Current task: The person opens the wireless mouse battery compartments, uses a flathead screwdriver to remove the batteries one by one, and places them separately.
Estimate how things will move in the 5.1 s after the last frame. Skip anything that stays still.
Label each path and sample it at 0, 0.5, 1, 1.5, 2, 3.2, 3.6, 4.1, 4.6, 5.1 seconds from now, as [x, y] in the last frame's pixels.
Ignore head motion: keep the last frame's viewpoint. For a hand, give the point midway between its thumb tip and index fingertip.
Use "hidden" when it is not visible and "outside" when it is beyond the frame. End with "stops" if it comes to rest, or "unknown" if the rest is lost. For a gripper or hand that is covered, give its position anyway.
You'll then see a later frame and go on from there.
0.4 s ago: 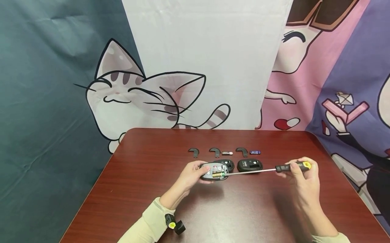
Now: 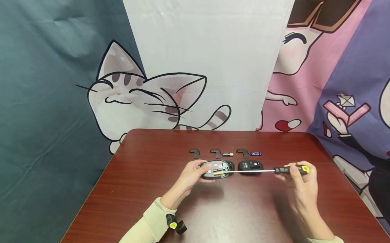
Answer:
black wireless mouse: [215, 169] [215, 171] [215, 172] [214, 171] [213, 171] [212, 172] [213, 172] [211, 174] stops
black and yellow flathead screwdriver: [275, 171] [272, 167] [264, 168] [270, 166] [274, 170] [268, 176] [271, 175] [277, 166] [283, 166] [281, 166]
gold and green battery: [219, 173] [220, 175] [221, 176] [218, 174] [217, 175] [216, 175] [217, 175] [216, 177] [215, 178] [215, 180]
right hand: [296, 165] [291, 161] [276, 162] [288, 160] [295, 164] [286, 175] [290, 173] [294, 170] [298, 171] [289, 172]

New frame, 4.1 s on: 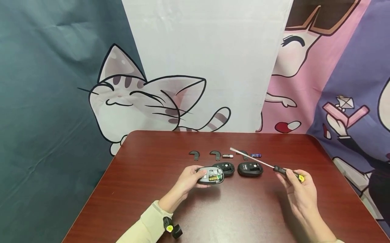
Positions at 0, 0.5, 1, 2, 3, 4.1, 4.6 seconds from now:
right hand: [293, 172] [297, 173] [288, 173] [282, 172] [282, 176] [249, 174] [236, 176]

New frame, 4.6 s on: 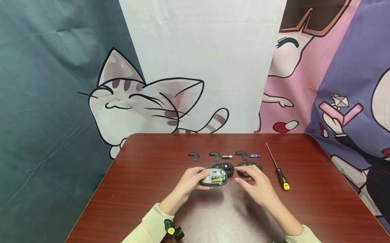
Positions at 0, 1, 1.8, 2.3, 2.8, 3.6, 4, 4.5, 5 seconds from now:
black wireless mouse: [213, 177] [213, 177] [212, 179] [207, 176] [199, 175] stops
gold and green battery: [218, 180] [218, 180] [218, 181] [214, 178] [212, 168] [205, 157] [205, 158] [204, 160] [203, 160]
left hand: [210, 173] [210, 173] [209, 174] [203, 172] [194, 170] stops
right hand: [236, 175] [224, 181] [223, 183] [221, 179] [217, 170] [209, 158] [208, 158] [208, 159] [208, 162]

